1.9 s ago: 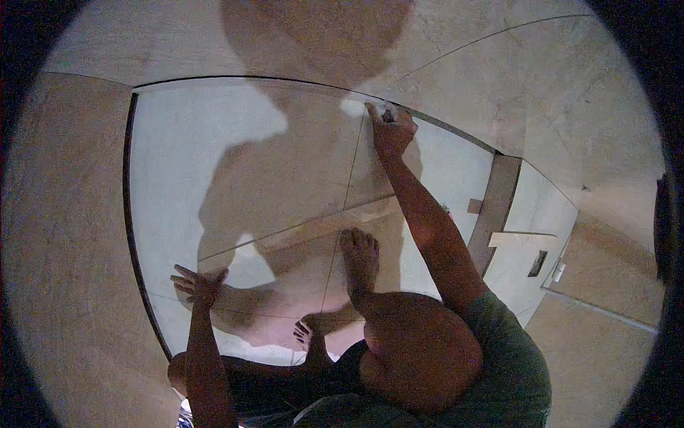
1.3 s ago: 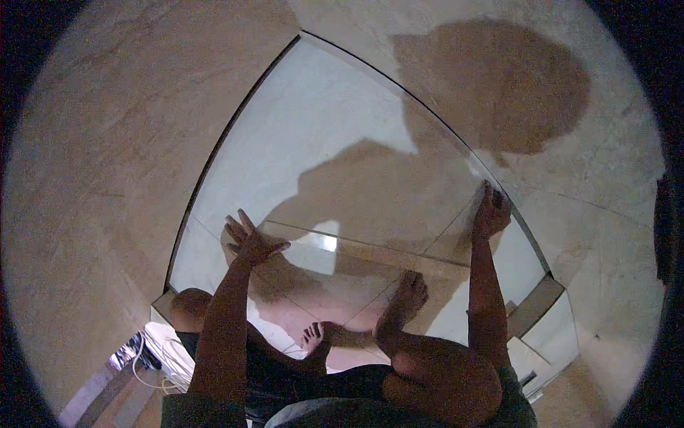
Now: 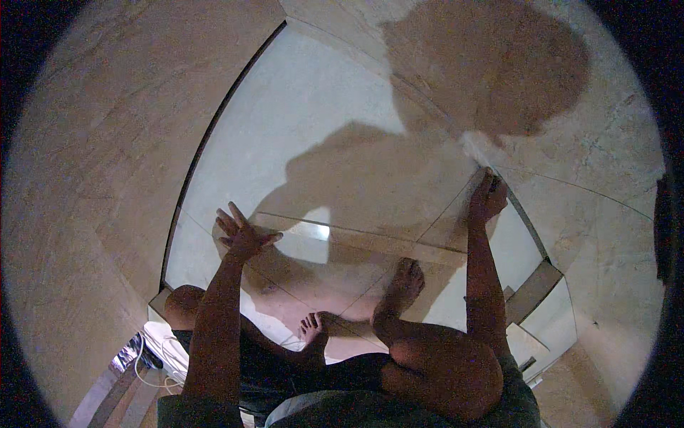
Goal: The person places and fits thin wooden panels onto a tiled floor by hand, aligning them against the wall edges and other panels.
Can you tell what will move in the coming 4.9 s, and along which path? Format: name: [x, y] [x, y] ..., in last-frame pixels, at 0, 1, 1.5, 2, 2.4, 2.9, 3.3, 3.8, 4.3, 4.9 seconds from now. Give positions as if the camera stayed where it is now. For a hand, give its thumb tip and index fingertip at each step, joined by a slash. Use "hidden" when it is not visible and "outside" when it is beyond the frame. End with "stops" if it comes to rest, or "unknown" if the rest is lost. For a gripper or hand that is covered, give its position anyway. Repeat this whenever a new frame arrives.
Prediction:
long beige panel strip: [398, 81] [396, 80] [396, 79] [395, 80] [395, 79] [395, 80] [392, 82] [406, 95] stops

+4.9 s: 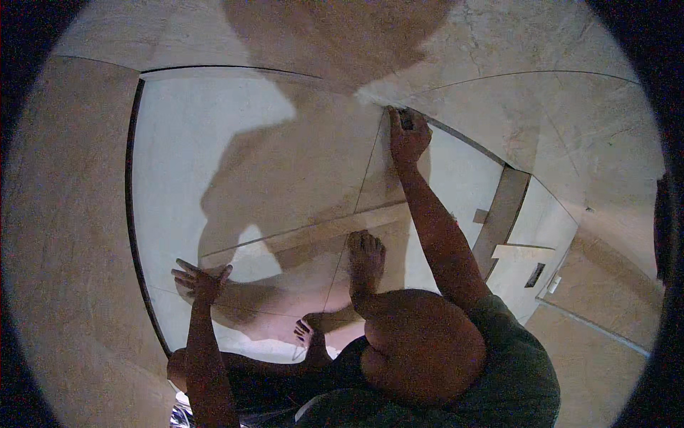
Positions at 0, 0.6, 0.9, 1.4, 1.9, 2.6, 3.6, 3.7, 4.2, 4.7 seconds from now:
long beige panel strip: [282, 78] [288, 77] [285, 75] [293, 70] [326, 72] [323, 73] [278, 66] [279, 66] [286, 68] [286, 62]
right hand: [391, 112]/[401, 114] [392, 110]/[402, 114] [391, 109]/[404, 114] [392, 106]/[403, 110] [389, 103]/[401, 108] [387, 103]/[400, 107] [391, 105]/[404, 111] [392, 106]/[406, 112] [394, 111]/[415, 109] [399, 108]/[417, 106]

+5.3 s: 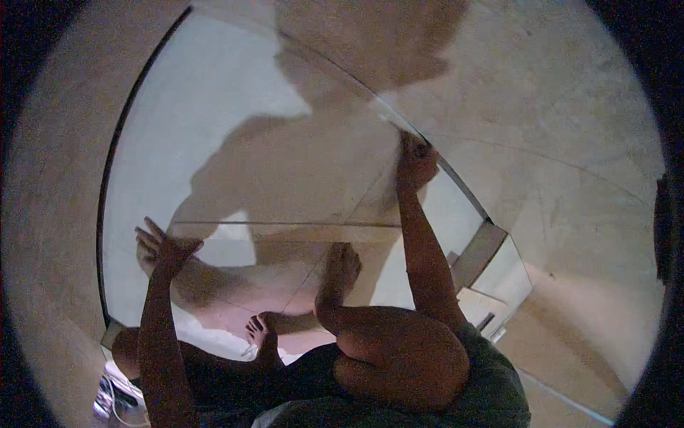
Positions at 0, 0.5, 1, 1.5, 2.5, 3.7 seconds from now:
long beige panel strip: [326, 64] [319, 66] [320, 57] [319, 57] [349, 142] [362, 146]
pink tape measure: [414, 271] [414, 271] [414, 271] [414, 271] [414, 271] [366, 245]
left hand: [197, 243]/[145, 219] [195, 244]/[143, 219] [202, 242]/[147, 219] [203, 243]/[147, 219] [177, 237]/[140, 209] [314, 241]/[313, 222]
right hand: [405, 134]/[420, 145] [403, 137]/[416, 147] [407, 136]/[422, 145] [405, 137]/[421, 146] [407, 222]/[411, 211] [358, 247]/[377, 209]

